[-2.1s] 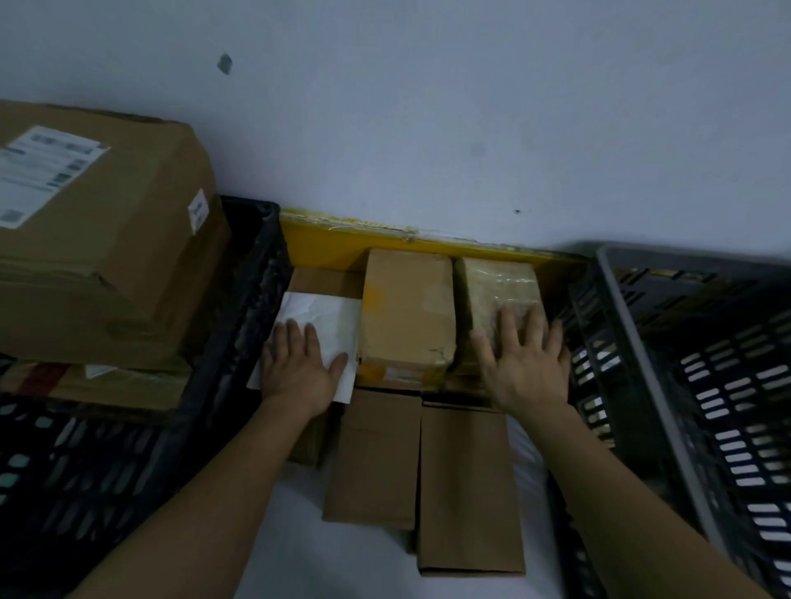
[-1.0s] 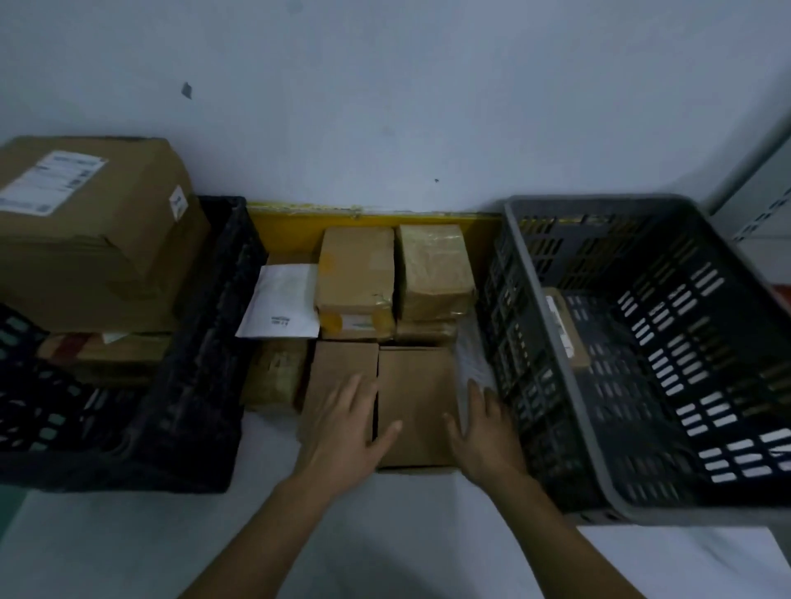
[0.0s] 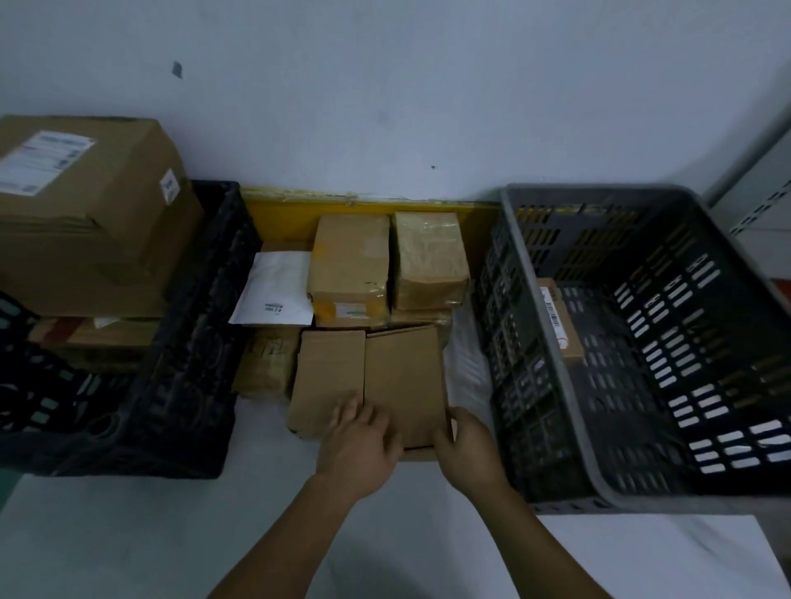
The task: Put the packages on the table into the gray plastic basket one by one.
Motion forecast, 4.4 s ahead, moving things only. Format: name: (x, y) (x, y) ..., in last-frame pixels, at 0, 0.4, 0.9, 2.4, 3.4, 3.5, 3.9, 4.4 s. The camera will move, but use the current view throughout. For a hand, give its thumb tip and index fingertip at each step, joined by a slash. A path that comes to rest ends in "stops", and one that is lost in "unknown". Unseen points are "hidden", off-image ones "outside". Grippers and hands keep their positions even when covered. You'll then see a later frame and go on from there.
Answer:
flat cardboard box with white label and handwriting: (405, 385) (403, 346) (413, 345) (608, 312) (594, 313) (598, 311) (594, 314) (587, 317)
left hand: (395, 434)/(384, 413) (400, 355)/(404, 368) (377, 349)/(384, 349) (594, 322)/(552, 274) (594, 316)/(554, 271) (593, 307)/(550, 267) (473, 343)/(446, 304) (395, 405)/(373, 361)
right hand: (440, 427)/(440, 426) (407, 413)/(428, 369) (455, 381)/(474, 337) (635, 324)/(625, 298) (587, 328)/(598, 303) (589, 317)/(599, 294) (556, 293)/(567, 267) (437, 392)/(461, 350)

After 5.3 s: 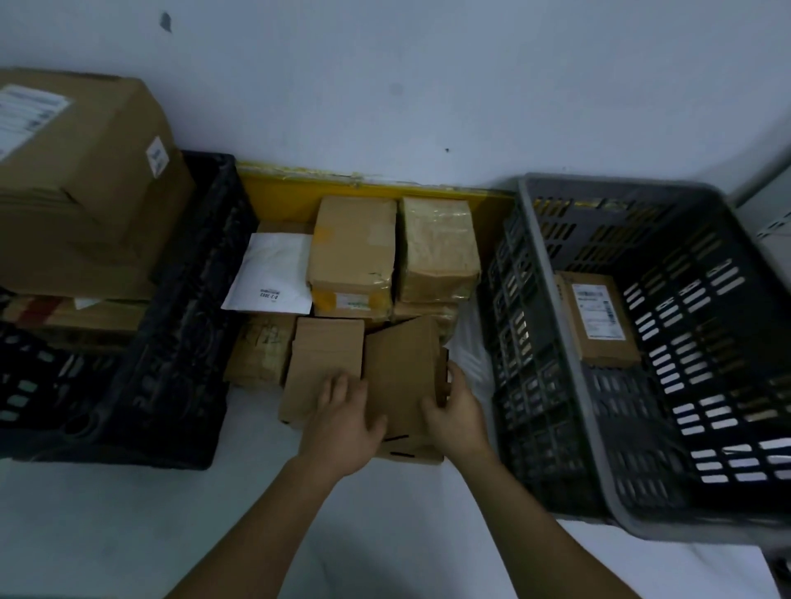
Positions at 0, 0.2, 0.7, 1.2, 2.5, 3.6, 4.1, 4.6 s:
flat cardboard box with red-edged sticker: (403, 380) (405, 341) (437, 338) (485, 309) (603, 305) stops
left hand: (386, 415)/(363, 379) (415, 361)/(404, 349) (403, 336)/(401, 320) (442, 307)/(432, 251) (601, 329)/(558, 270) (513, 318)/(471, 280) (382, 396)/(354, 352) (364, 423)/(347, 378)
right hand: (427, 399)/(444, 359) (417, 387)/(441, 346) (444, 378)/(450, 343) (526, 349)/(534, 290) (615, 322)/(621, 295) (595, 286)/(604, 265) (430, 364)/(459, 321) (409, 431)/(434, 391)

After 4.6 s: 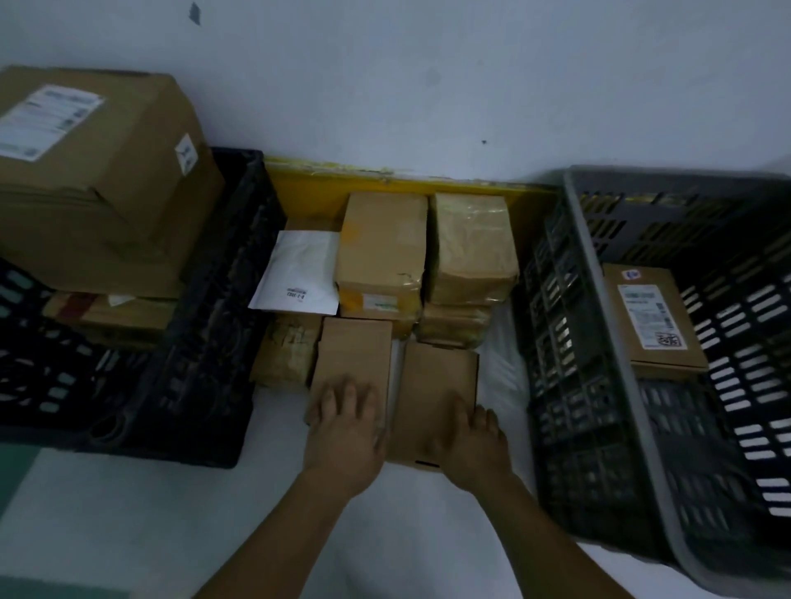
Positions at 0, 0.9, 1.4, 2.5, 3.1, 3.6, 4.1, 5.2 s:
flat cardboard box with black handwritten characters: (433, 404) (438, 352) (447, 361) (744, 299) (644, 311) (647, 310) (661, 313) (661, 313)
left hand: (389, 430)/(372, 382) (461, 372)/(450, 356) (416, 356)/(425, 340) (659, 355)/(607, 282) (639, 337)/(594, 276) (633, 337)/(592, 274) (613, 317)/(550, 274) (393, 412)/(358, 378)
right hand: (435, 439)/(462, 398) (437, 414)/(457, 365) (481, 404)/(515, 344) outside (635, 337)/(663, 306) (637, 331)/(665, 301) (643, 289)/(649, 259) (420, 398)/(448, 362)

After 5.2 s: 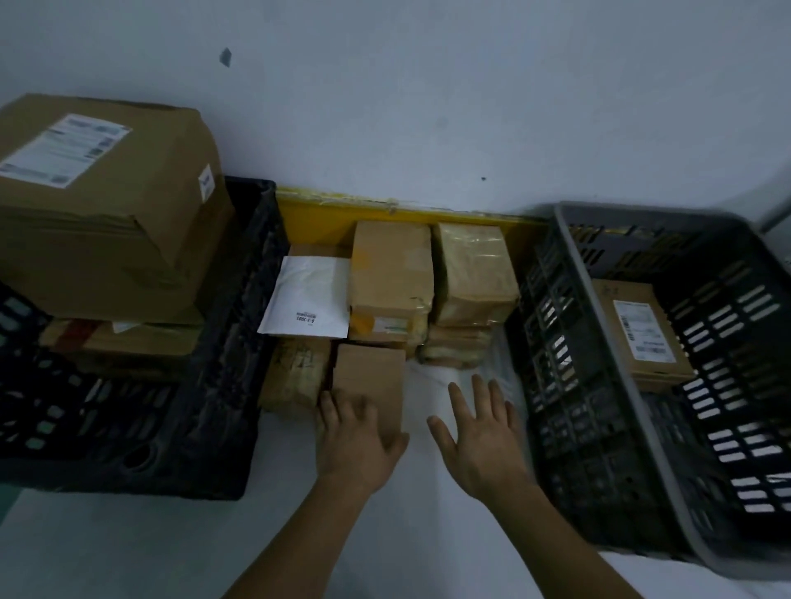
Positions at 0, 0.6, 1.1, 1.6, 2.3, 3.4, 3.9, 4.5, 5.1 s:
thicker cardboard box with blue-marked label: (367, 390) (402, 399) (439, 348) (461, 335) (740, 363) (618, 417) (616, 416) (654, 429) (654, 429)
left hand: (406, 432)/(367, 400) (412, 438)/(377, 384) (396, 369)/(376, 325) (428, 345)/(408, 303) (603, 340)/(589, 311) (644, 402)/(611, 338) (640, 402)/(609, 338) (636, 379)/(591, 324) (399, 406)/(359, 357)
right hand: (434, 417)/(456, 381) (450, 401)/(470, 372) (436, 405)/(486, 344) (510, 388)/(530, 338) (724, 407)/(779, 334) (612, 443)/(612, 382) (606, 468)/(595, 381) (624, 398)/(624, 343) (487, 389)/(497, 330)

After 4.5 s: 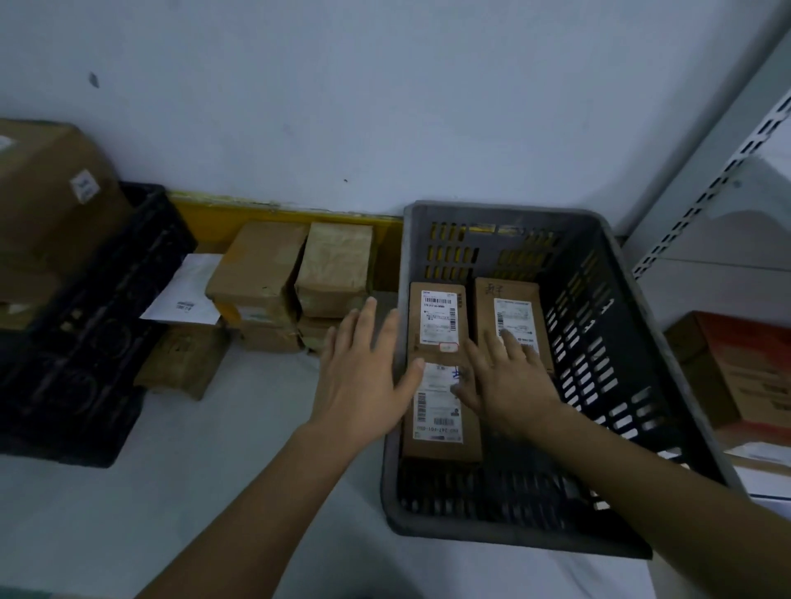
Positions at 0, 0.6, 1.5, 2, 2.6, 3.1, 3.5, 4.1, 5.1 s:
small tape-wrapped parcel with red stamp: (183, 359) (183, 359) (183, 359) (193, 359) (194, 355) (186, 332) (178, 331) (370, 349) (505, 410)
left hand: (418, 358)/(392, 308) (207, 378)/(186, 336) (200, 388)/(178, 358) (208, 393)/(178, 372) (158, 379)/(177, 353) (179, 340)/(157, 291) (163, 334)/(180, 288) (297, 339)/(337, 307) (460, 373)/(437, 327)
right hand: (451, 384)/(469, 334) (256, 360)/(301, 312) (222, 391)/(260, 359) (226, 400)/(263, 371) (179, 378)/(225, 357) (147, 382)/(243, 332) (161, 354)/(228, 310) (380, 382)/(441, 336) (513, 415)/(516, 398)

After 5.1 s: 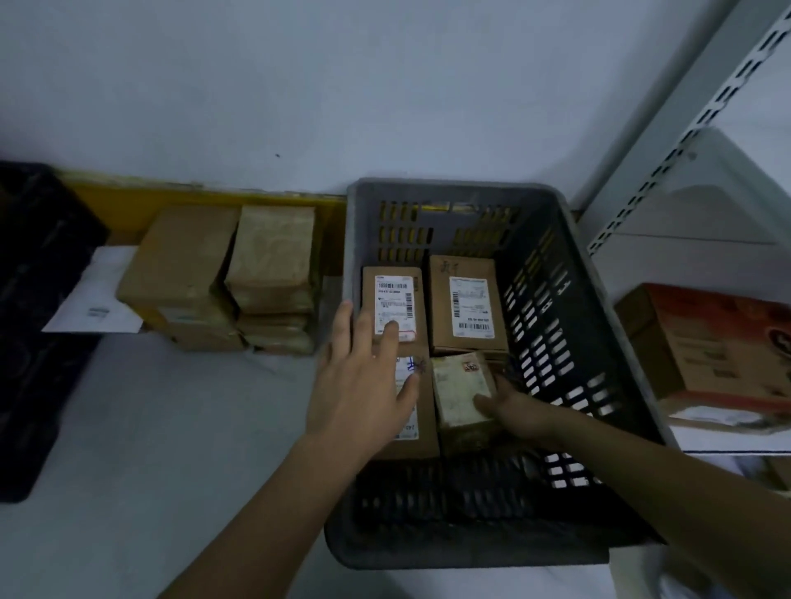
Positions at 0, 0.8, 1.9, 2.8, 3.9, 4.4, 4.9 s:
small tape-wrapped parcel with red stamp: (466, 398) (468, 402) (452, 406) stops
larger box wrapped in glossy tape: (273, 258) (273, 258) (273, 258) (262, 246) (172, 273) (151, 268) (179, 276)
left hand: (415, 374)/(389, 323) (409, 372)/(384, 327) (202, 331)/(182, 287) (209, 278)/(200, 252) (127, 290)/(120, 248) (90, 289)/(167, 283) (120, 304)/(136, 247)
right hand: (473, 403)/(477, 383) (466, 452)/(474, 365) (221, 305)/(283, 260) (217, 297)/(283, 267) (122, 354)/(231, 268) (118, 335)/(252, 272) (212, 331)/(241, 283)

